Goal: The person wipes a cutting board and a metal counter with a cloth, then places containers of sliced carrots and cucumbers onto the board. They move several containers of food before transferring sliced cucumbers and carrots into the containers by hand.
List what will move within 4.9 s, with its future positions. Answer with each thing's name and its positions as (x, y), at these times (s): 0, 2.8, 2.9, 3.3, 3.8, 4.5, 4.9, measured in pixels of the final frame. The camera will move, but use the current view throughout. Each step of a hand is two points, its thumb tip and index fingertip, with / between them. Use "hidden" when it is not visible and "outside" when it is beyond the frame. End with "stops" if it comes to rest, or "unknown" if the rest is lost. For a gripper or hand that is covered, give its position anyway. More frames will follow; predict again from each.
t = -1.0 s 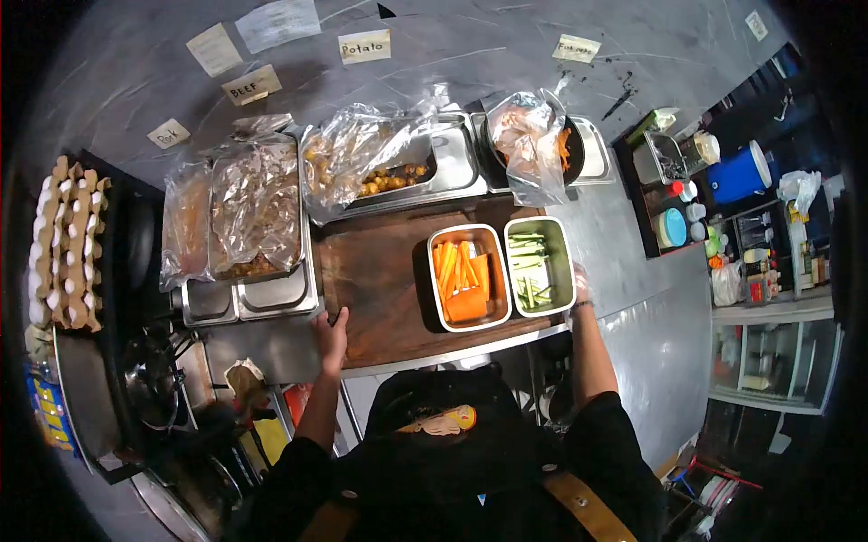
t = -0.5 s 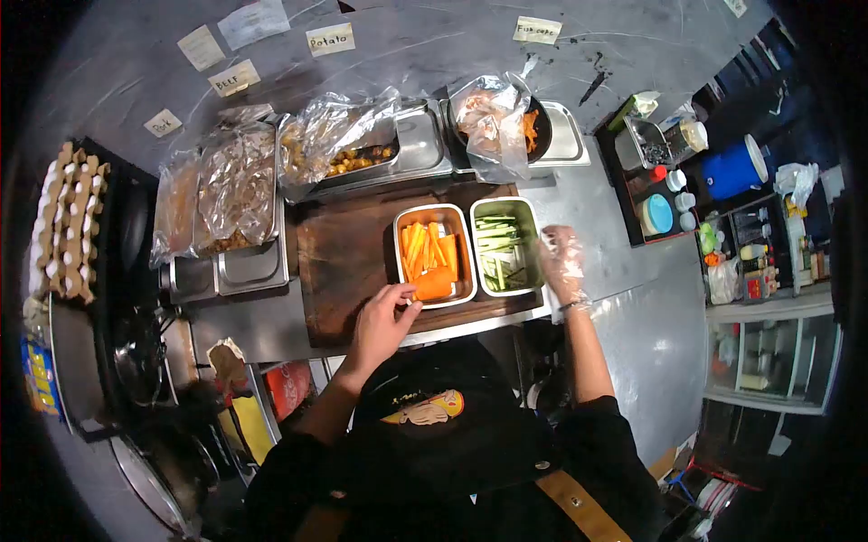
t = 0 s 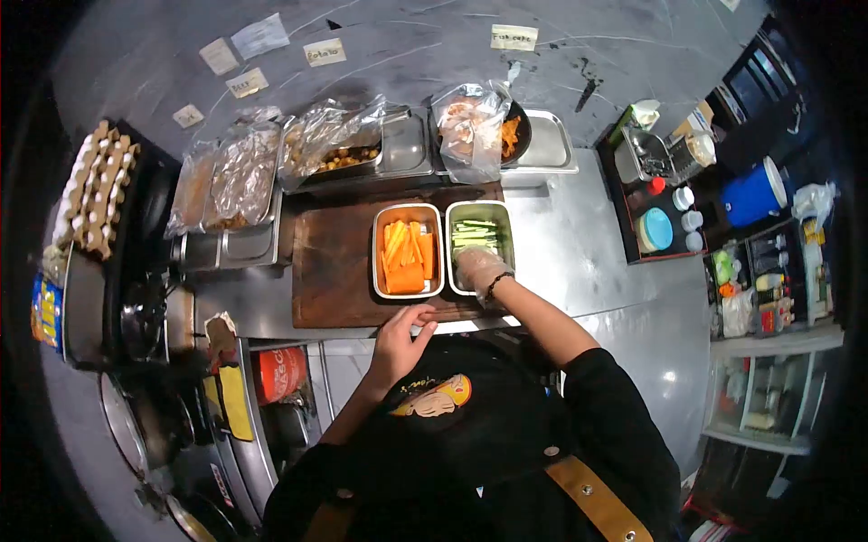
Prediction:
metal pan of cucumber sticks: (480, 247) (480, 247) (480, 247) (480, 247) (485, 254) (484, 256) (514, 268)
bunch of cucumber sticks: (476, 241) hidden (475, 273) (486, 269) (481, 273) (481, 273) (506, 287)

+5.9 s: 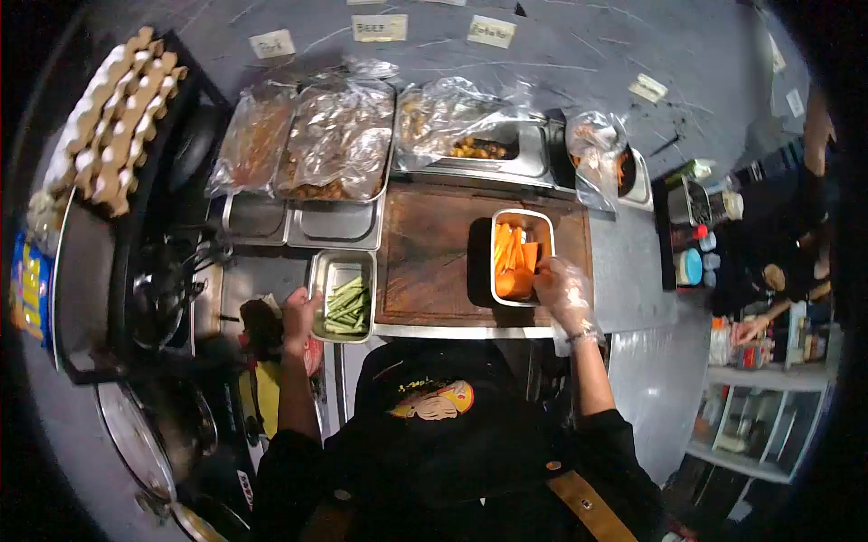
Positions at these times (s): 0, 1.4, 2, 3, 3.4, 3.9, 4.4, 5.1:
metal pan of carrot sticks: (522, 257) (531, 255) (516, 267) (263, 303) (278, 291) (278, 291) (283, 290) (273, 292)
thick carrot chunk: (514, 285) (567, 283) stops
thin tapered carrot piece: hidden hidden hidden (456, 300) (428, 319) (402, 328) (455, 286) (454, 279)
left hand: (318, 290)/(309, 302) (501, 292)/(494, 272) (485, 277)/(476, 272) (239, 318)/(233, 317) (251, 311)/(247, 303) (240, 311)/(238, 310) (254, 306)/(261, 298) (263, 278)/(246, 269)
right hand: (538, 273)/(546, 264) (530, 252)/(524, 237) (512, 249)/(512, 244) (466, 288)/(459, 289) (439, 305)/(435, 309) (414, 317)/(410, 315) (459, 277)/(461, 281) (455, 281)/(464, 269)

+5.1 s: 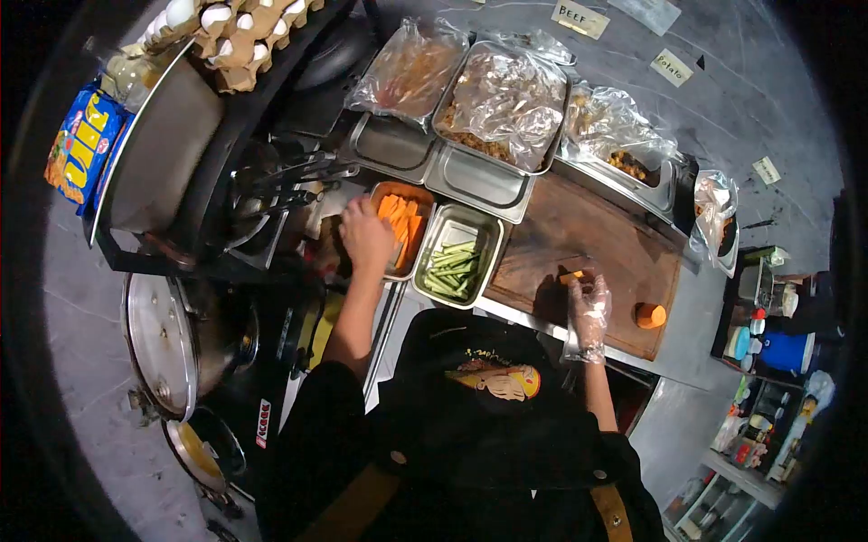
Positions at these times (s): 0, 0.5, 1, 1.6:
metal pan of carrot sticks: (399, 229) (370, 263) (513, 298) (629, 316)
left hand: (382, 211)/(366, 195) (332, 269)/(329, 254) (449, 292)/(433, 287) (570, 305)/(578, 294)
right hand: (575, 278)/(584, 270) (552, 324)/(563, 315) (687, 399)/(711, 407) (629, 319)/(632, 299)

